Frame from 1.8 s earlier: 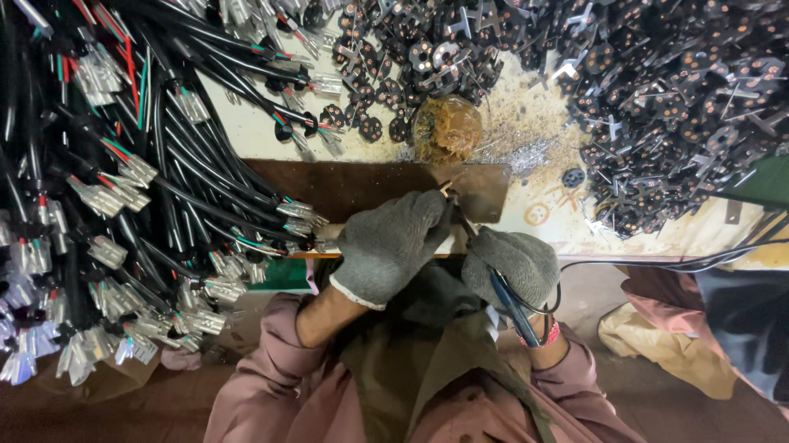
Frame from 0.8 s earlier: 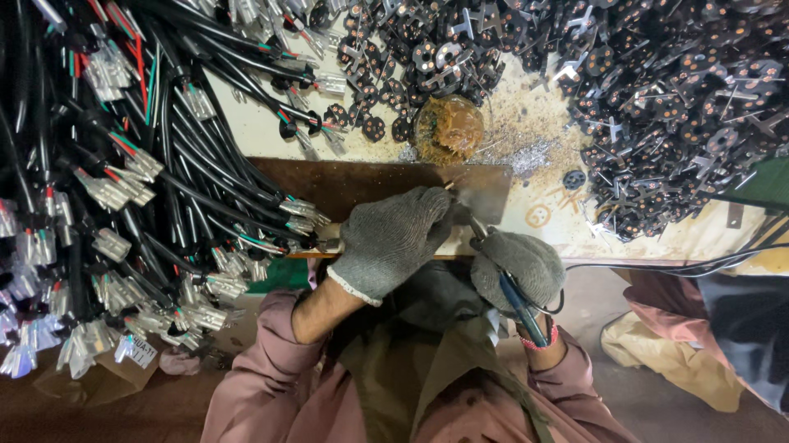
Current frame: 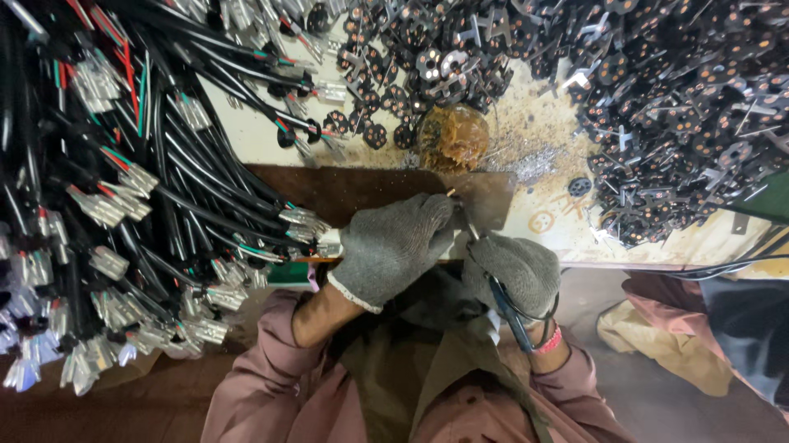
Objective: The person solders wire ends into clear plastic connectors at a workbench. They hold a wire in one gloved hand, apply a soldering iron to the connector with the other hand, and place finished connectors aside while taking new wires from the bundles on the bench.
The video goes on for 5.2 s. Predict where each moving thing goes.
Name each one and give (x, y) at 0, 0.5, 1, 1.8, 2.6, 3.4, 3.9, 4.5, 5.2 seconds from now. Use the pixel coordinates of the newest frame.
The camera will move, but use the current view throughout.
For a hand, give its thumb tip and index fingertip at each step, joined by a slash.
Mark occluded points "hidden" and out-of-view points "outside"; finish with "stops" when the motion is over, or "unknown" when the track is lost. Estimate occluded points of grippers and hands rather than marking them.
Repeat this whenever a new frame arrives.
blue-handled soldering iron: (496, 285) (506, 278) (506, 283) (566, 297) (538, 259) (512, 261) (522, 248) (535, 260) (508, 262)
black cable with round contact disc: (450, 197) (452, 193) (453, 198) (452, 207) (444, 212) (437, 195) (450, 196) (436, 197) (419, 201)
left hand: (450, 228)/(445, 216) (450, 225)/(443, 213) (448, 229)/(441, 220) (445, 222)/(438, 213) (433, 227)/(431, 210) (437, 228)/(437, 213) (445, 231)/(445, 217) (430, 219)/(425, 205) (417, 235)/(413, 227)
right hand: (471, 268)/(484, 248) (474, 259)/(488, 243) (472, 264)/(486, 249) (514, 235)/(528, 227) (484, 228)/(490, 199) (464, 231)/(480, 231) (470, 232)/(476, 210) (491, 231)/(498, 216) (463, 232)/(480, 231)

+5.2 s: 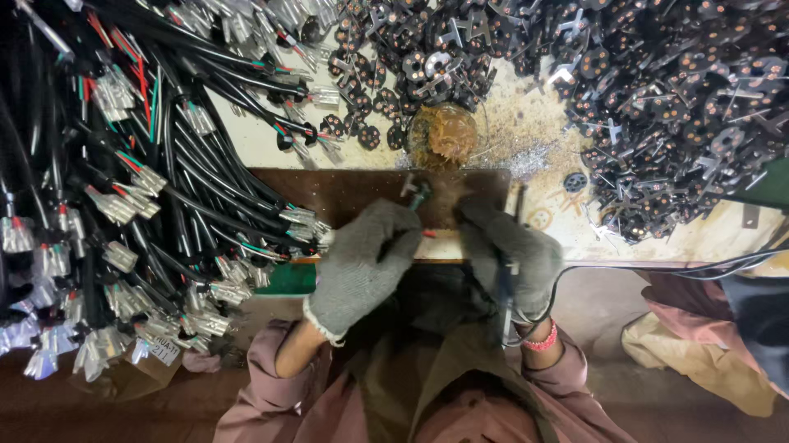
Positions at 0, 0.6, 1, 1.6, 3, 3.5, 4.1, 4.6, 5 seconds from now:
blue-handled soldering iron: (512, 265) (503, 261) (497, 265) (497, 261) (494, 285) (501, 286) (502, 291) (516, 281) (508, 278)
black cable with round contact disc: (418, 203) (450, 213) (450, 213) (449, 208) stops
left hand: (416, 237)/(412, 229) (438, 233)/(439, 215) (440, 233)/(439, 215) (441, 225)/(438, 211) (447, 232)/(444, 213) stops
right hand: (466, 235)/(483, 234) (469, 220)/(470, 205) (459, 234)/(467, 209) (460, 232)/(470, 205) (477, 275)/(481, 253) (475, 275)/(483, 250) (483, 275)/(486, 254) (480, 270)/(493, 249) (476, 267)/(489, 248)

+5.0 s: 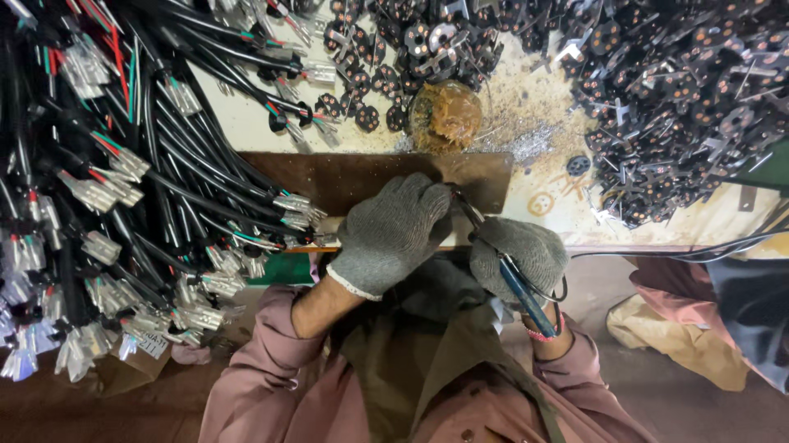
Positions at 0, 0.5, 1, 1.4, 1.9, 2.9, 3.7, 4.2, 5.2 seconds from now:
blue-handled soldering iron: (505, 265) (541, 263) (545, 237) (541, 267) (543, 266) (533, 222) (544, 242) (546, 142) (524, 222)
black cable with round contact disc: (450, 190) (449, 188) (449, 183) (450, 209) (459, 205) (454, 174) (451, 178) (444, 178) (414, 179)
left hand: (446, 222)/(443, 199) (444, 212)/(442, 195) (447, 197)/(444, 184) (448, 235)/(437, 221) (456, 233)/(450, 214) (448, 184)/(444, 183) (448, 187)/(437, 191) (437, 187)/(430, 185) (405, 184)/(398, 197)
right hand: (473, 253)/(487, 234) (518, 233)/(522, 227) (521, 205)/(531, 191) (511, 246)/(508, 239) (515, 236)/(516, 232) (513, 192)/(524, 179) (519, 211)/(522, 194) (510, 82)/(556, 52) (481, 190)/(519, 165)

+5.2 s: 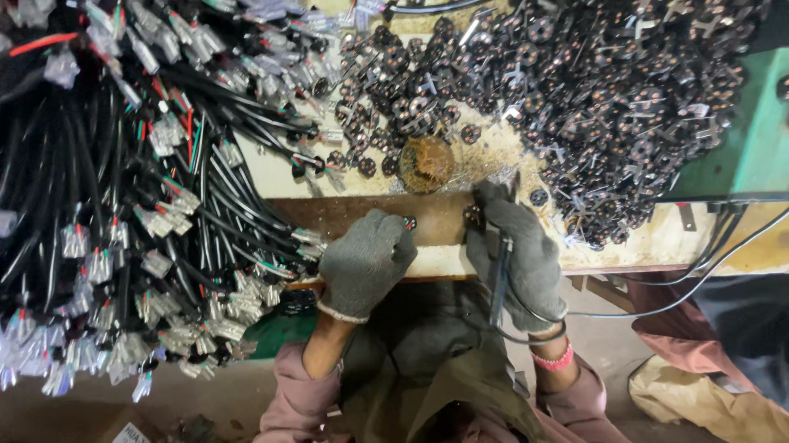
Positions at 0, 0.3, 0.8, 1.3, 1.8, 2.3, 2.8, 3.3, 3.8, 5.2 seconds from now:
blue-handled soldering iron: (504, 252) (497, 250) (548, 270) (493, 266) (528, 316) (518, 256) (500, 272) (565, 290) (510, 277) (522, 279)
black cable with round contact disc: (408, 223) (410, 226) (422, 230) (426, 243) hidden hidden hidden hidden hidden hidden
black cable with clear connectors: hidden hidden hidden hidden hidden hidden (404, 172) (441, 260) (445, 257) (447, 272)
left hand: (400, 228)/(395, 239) (406, 234)/(398, 241) (420, 246)/(412, 242) (413, 268)/(405, 250) (596, 268)/(605, 242) (288, 164)/(283, 161) (420, 237)/(432, 238) (432, 276)/(432, 269) (426, 277)/(428, 256) (438, 283)/(437, 275)
right hand: (465, 229)/(493, 203) (466, 232)/(484, 210) (507, 249)/(523, 231) (461, 242)/(486, 227) (511, 236)/(507, 221) (490, 224)/(512, 214) (455, 257)/(464, 247) (495, 268)/(503, 260) (456, 267)/(467, 249) (461, 276)/(473, 252)

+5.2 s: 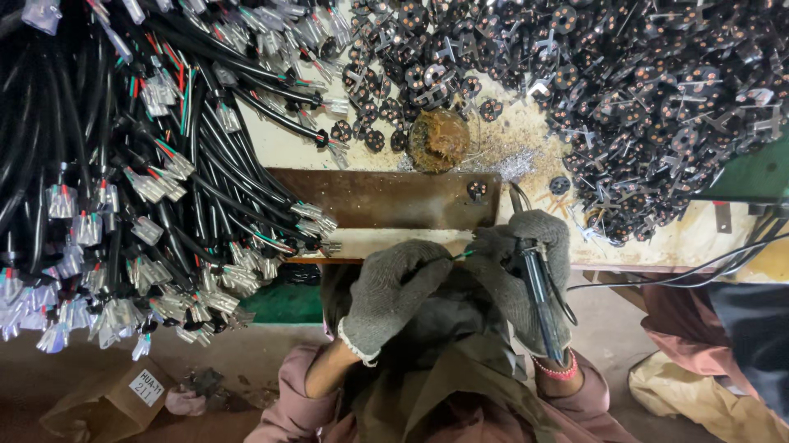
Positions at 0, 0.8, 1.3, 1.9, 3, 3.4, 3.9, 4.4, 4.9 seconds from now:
blue-handled soldering iron: (533, 271) (528, 277) (526, 265) (539, 272) (516, 254) (524, 258) (515, 285) (518, 285) (521, 280)
black cable with clear connectors: (454, 257) (458, 251) (458, 263) (461, 253) (399, 201) (443, 215) (448, 212) (454, 214) (458, 210)
round black contact disc: (476, 191) (476, 191) (476, 191) (476, 191) (470, 201) (460, 203) stops
left hand: (443, 268)/(443, 259) (449, 260)/(448, 250) (445, 275)/(443, 265) (454, 265)/(450, 257) (420, 193)/(411, 192) (446, 228)/(443, 217) (452, 228)/(446, 219) (459, 234)/(452, 221) (457, 223)/(451, 212)
right hand: (468, 262)/(482, 238) (465, 262)/(476, 250) (474, 264)/(490, 241) (471, 264)/(483, 248) (482, 219)/(497, 206) (473, 238)/(496, 216) (486, 266)/(502, 245) stops

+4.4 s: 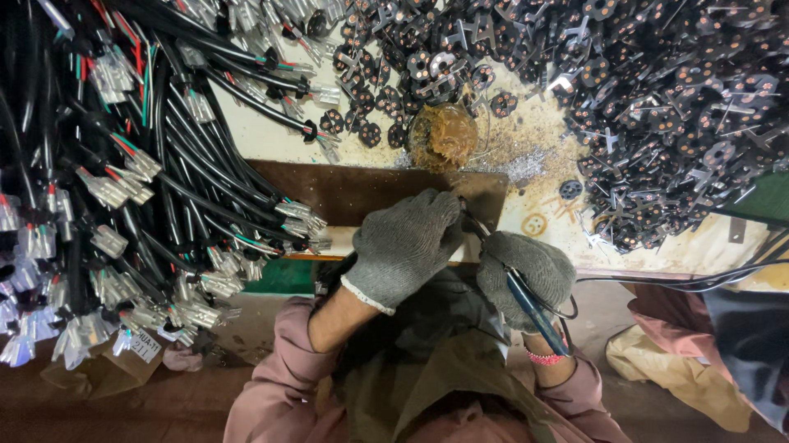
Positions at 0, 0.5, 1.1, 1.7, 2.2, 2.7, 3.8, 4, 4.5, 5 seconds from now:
blue-handled soldering iron: (514, 278) (518, 272) (512, 283) (512, 281) (543, 289) (582, 321) (505, 285) (512, 276) (508, 264) (507, 262)
black cable with clear connectors: (454, 206) (457, 201) (455, 209) (455, 208) (461, 210) (466, 214) (445, 214) (444, 221) (448, 209) (453, 211)
round black contact disc: (461, 203) (461, 203) (461, 203) (461, 203) (461, 203) (468, 213) (441, 210) (438, 207) (457, 214) (459, 213)
left hand: (457, 226)/(451, 212) (456, 215)/(450, 203) (459, 233)/(449, 216) (457, 233)/(448, 215) (460, 229)/(452, 219) (460, 237)/(454, 223) (429, 251)/(447, 225) (435, 240)/(435, 215) (447, 246)/(445, 224) (454, 235)/(449, 216)
right hand: (487, 261)/(503, 239) (488, 257)/(501, 237) (488, 271)/(498, 253) (489, 268)/(497, 248) (527, 262)/(530, 240) (539, 260)/(544, 245) (464, 246)/(473, 237) (460, 247)/(470, 239) (468, 232)/(480, 224) (468, 223)/(468, 202)

